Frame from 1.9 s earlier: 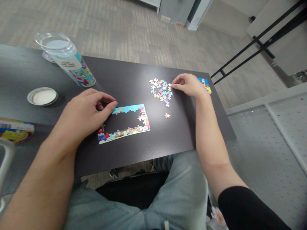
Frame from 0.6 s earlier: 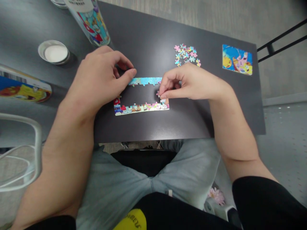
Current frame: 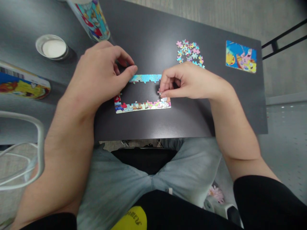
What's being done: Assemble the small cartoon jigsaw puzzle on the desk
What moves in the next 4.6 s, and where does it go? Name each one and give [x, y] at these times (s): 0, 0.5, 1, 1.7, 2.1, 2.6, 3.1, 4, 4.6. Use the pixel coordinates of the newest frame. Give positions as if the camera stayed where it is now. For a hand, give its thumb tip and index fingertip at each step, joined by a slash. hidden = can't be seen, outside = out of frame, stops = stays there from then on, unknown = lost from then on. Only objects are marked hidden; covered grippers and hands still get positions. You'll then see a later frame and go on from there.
pale pastel puzzle piece: hidden hidden hidden hidden hidden hidden [182, 56] [160, 83] [160, 85]
right hand: [159, 102]/[163, 96] [156, 101]/[164, 94] [198, 21]/[209, 30] [196, 47]/[194, 46] [182, 56]/[186, 55] [181, 62]/[182, 58] [180, 61]/[182, 57] [155, 90]/[161, 83] [155, 80]/[162, 73]

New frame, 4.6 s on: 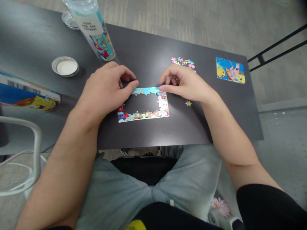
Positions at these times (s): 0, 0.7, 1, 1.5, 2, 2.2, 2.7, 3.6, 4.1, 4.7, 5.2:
light blue puzzle piece: hidden hidden hidden hidden hidden [186, 72] [187, 73] [126, 98] stops
left hand: [136, 82]/[133, 81] [135, 83]/[132, 83] [135, 83]/[132, 83] [134, 82]/[132, 83] [134, 82]/[132, 83] [134, 80]/[132, 83] [127, 65]/[129, 75] [118, 91]/[124, 91] [124, 98]/[125, 94] [126, 97]/[126, 93] [127, 96]/[123, 92]
right hand: [155, 91]/[161, 86] [191, 68]/[193, 67] [185, 73]/[187, 71] [186, 74]/[184, 72] [188, 70]/[184, 71] [183, 76]/[187, 73] [182, 77]/[189, 72] [130, 100]/[130, 98] [125, 101]/[130, 96] [139, 71]/[146, 72] [183, 43]/[186, 48]

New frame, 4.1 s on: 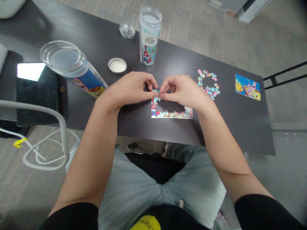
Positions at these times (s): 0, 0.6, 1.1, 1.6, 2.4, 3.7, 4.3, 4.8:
pink puzzle piece: [200, 72] [200, 72] [200, 72] [200, 72] [200, 72] [196, 72] [199, 70] [190, 93]
left hand: [156, 96]/[155, 93] [157, 96]/[156, 92] [159, 95]/[153, 91] [159, 95]/[152, 90] [157, 89]/[151, 88] [158, 87]/[150, 88] stops
right hand: [156, 99]/[160, 95] [170, 76]/[175, 77] [210, 57]/[211, 62] [197, 76]/[200, 74] [212, 68]/[214, 69] [192, 75]/[194, 72] [191, 73]/[191, 70] [184, 100]/[187, 94]

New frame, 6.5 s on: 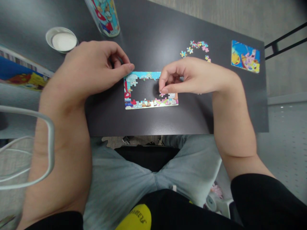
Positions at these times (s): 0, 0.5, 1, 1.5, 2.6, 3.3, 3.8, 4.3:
left hand: [131, 69]/[126, 68] [131, 70]/[126, 69] [132, 70]/[126, 69] [131, 69]/[126, 69] [125, 69]/[122, 69] [124, 71]/[123, 69] [124, 69]/[123, 69] [124, 67]/[122, 69]
right hand: [158, 99]/[162, 94] [163, 97]/[163, 91] [162, 98]/[161, 99] [161, 93]/[168, 86] [190, 71]/[194, 66] [190, 70]/[191, 67] [200, 47]/[200, 46] [203, 45]/[202, 44]

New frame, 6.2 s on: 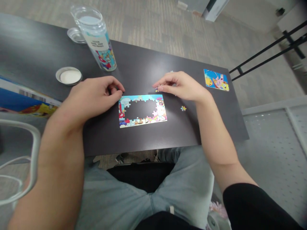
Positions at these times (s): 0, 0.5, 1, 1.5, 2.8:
blue and purple puzzle piece: [156, 89] [142, 103] stops
right hand: [153, 93]/[154, 90] [141, 106]/[142, 103] [141, 108]/[141, 101] stops

